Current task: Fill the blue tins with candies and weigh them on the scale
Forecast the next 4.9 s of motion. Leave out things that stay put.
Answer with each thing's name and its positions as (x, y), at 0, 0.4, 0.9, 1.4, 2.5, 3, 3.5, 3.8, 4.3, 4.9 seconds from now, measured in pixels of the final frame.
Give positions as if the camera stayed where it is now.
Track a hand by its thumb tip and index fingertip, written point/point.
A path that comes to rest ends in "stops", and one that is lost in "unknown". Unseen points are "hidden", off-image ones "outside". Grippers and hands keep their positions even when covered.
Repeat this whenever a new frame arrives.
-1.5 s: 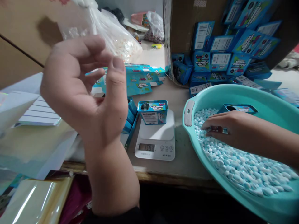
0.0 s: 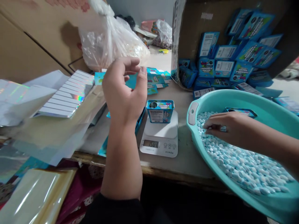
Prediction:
blue candy tin: (160, 111) (163, 111) outside (267, 88) (171, 113) (173, 114) (173, 114) (173, 114) (154, 146) (173, 117)
left hand: (145, 67)/(140, 61) (167, 109)/(161, 102) (263, 47)/(251, 66) (226, 92)/(232, 88) (173, 115)/(172, 100) (168, 71)/(170, 72) (153, 62)/(158, 67) (187, 100)/(179, 93) (166, 144)/(166, 137) (172, 124)/(175, 102)
right hand: (205, 129)/(205, 133) (200, 129)/(196, 130) (297, 77)/(281, 55) (285, 88)/outside (207, 147)/(198, 140) (210, 135)/(206, 137) unknown

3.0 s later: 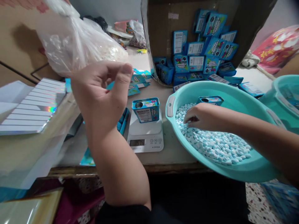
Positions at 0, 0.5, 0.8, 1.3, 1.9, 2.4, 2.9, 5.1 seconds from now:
blue candy tin: (146, 110) (146, 110) (146, 110) (127, 142) (150, 113) (93, 140) (94, 134) (90, 107)
left hand: (130, 69)/(134, 70) (112, 61)/(120, 66) (159, 95)/(153, 89) (143, 138)/(141, 131) (150, 119)/(150, 99) (81, 125)/(74, 123) (110, 129)/(70, 124) (124, 125)/(66, 101)

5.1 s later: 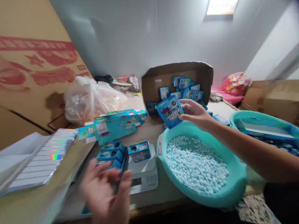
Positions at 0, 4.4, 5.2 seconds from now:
blue candy tin: (170, 111) (182, 138) (192, 144)
handful of blue and white candies: hidden (205, 150) (206, 126)
left hand: (130, 172)/(98, 161) (183, 145)/(179, 133) (194, 152)/(192, 141)
right hand: (178, 117)/(177, 102) (202, 141)/(197, 140) (208, 116)/(204, 113)

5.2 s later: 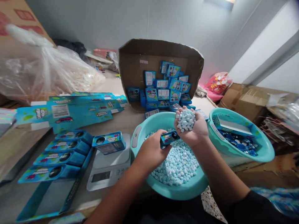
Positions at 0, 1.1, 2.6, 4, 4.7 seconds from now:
right hand: (190, 111)/(187, 106) (191, 115)/(188, 110) (192, 114)/(190, 110) stops

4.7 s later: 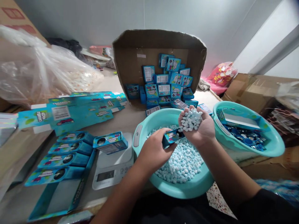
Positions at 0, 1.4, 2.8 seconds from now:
right hand: (196, 109)/(193, 107) (193, 108)/(191, 110) (200, 104)/(191, 114)

